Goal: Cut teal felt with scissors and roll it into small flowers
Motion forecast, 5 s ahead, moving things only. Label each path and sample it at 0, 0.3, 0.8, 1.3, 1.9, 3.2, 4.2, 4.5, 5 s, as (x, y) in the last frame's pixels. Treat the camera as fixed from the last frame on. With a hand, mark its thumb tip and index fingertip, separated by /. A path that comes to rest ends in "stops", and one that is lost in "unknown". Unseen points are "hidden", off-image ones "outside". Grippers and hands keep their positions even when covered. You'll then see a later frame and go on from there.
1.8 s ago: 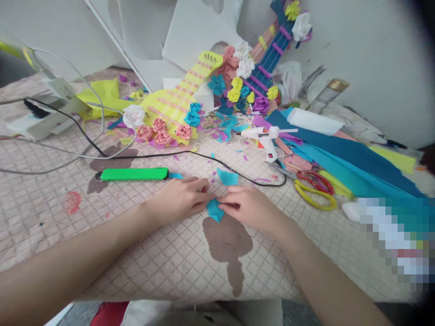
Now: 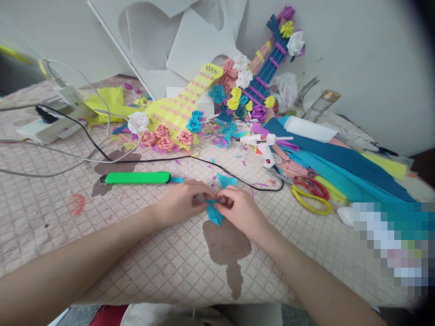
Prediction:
left hand: (206, 203)/(215, 199) (210, 203)/(215, 199) (211, 202)/(209, 208) (211, 203)/(210, 206) (211, 205)/(214, 209) (214, 210)/(216, 212) (210, 211)/(215, 214) (208, 212)/(215, 210) (208, 214)/(210, 215)

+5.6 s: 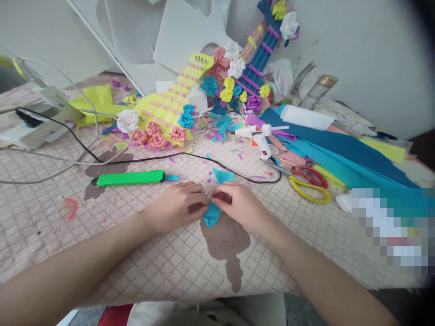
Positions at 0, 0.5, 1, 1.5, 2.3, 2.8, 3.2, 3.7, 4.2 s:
left hand: (205, 207)/(206, 210) (205, 206)/(204, 211) (206, 207)/(209, 204) (206, 207)/(212, 206) (207, 208)/(214, 207) (209, 208)/(216, 201) (209, 200)/(210, 201) stops
right hand: (214, 201)/(214, 202) (216, 197)/(215, 199) (218, 202)/(212, 202) (218, 209)/(219, 206) (218, 206)/(214, 212) (220, 199)/(216, 203) (219, 200)/(213, 201) (218, 204)/(210, 205) (216, 202)/(213, 204)

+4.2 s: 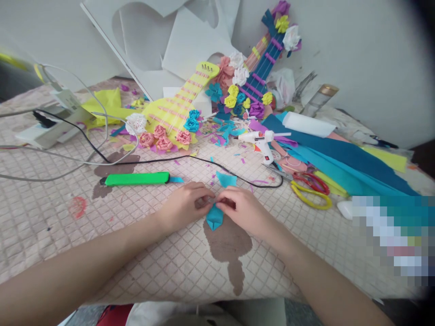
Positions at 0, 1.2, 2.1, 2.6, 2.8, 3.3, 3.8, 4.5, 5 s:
small folded teal piece: (215, 217) (214, 217) (212, 199) (214, 193) (215, 189) (212, 191) stops
left hand: (212, 203)/(216, 202) (212, 203)/(215, 202) (212, 194)/(206, 207) (208, 191)/(213, 186) (207, 188)/(210, 182) (207, 191)/(211, 182) (206, 195)/(209, 185) (202, 199)/(204, 202) (203, 196)/(204, 200)
right hand: (219, 204)/(216, 207) (218, 201)/(218, 203) (218, 194)/(219, 201) (221, 190)/(218, 190) (222, 201)/(221, 176) (224, 198)/(220, 199) (221, 201)/(219, 201) (221, 199)/(218, 197) (218, 198)/(215, 200)

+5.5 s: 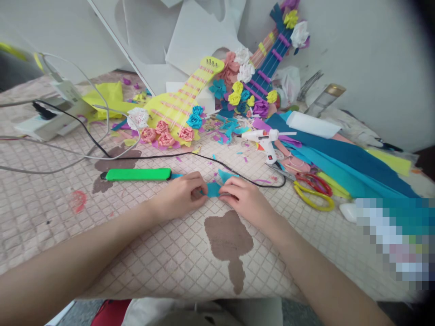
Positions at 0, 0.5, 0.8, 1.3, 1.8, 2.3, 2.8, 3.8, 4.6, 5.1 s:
right hand: (220, 196)/(219, 198) (222, 195)/(220, 196) (221, 197)/(219, 196) (223, 196)/(220, 200) (223, 195)/(221, 198) (221, 193)/(224, 198) (220, 192)/(224, 198) (222, 193)/(227, 195) (222, 194)/(229, 195) (228, 188)/(221, 183)

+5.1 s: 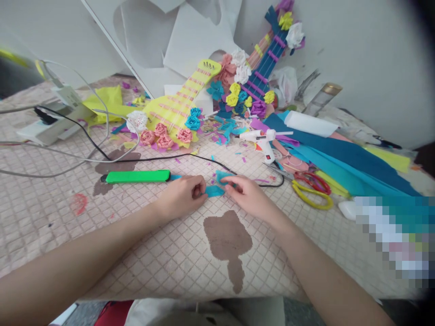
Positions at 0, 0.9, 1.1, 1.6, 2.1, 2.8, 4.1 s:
left hand: (203, 195)/(201, 196) (205, 195)/(208, 188) (204, 195)/(209, 187) (204, 195)/(212, 185) (203, 197)/(214, 183) (211, 198)/(213, 182) (213, 200)/(216, 186)
right hand: (226, 188)/(220, 184) (225, 193)/(220, 190) (227, 188)/(221, 189) (224, 191)/(217, 193) (221, 198)/(216, 187) (217, 202)/(213, 183) (220, 199)/(215, 183)

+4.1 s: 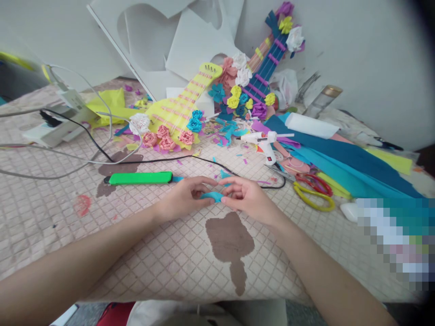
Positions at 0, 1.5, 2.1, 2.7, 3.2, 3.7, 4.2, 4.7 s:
small folded teal piece: (212, 197) (212, 195) (213, 195) (216, 186) (221, 208) (221, 205) (212, 199) (215, 200)
left hand: (215, 201)/(218, 187) (213, 200)/(211, 192) (213, 200)/(211, 193) (215, 190)/(211, 177) (219, 210)/(221, 186) (219, 206)/(222, 185) (214, 192)/(218, 179) (206, 195)/(208, 196)
right hand: (222, 201)/(217, 185) (219, 205)/(215, 188) (218, 204)/(215, 189) (220, 192)/(219, 179) (216, 197)/(218, 202) (218, 193)/(220, 200) (227, 194)/(220, 189) (228, 195)/(222, 200)

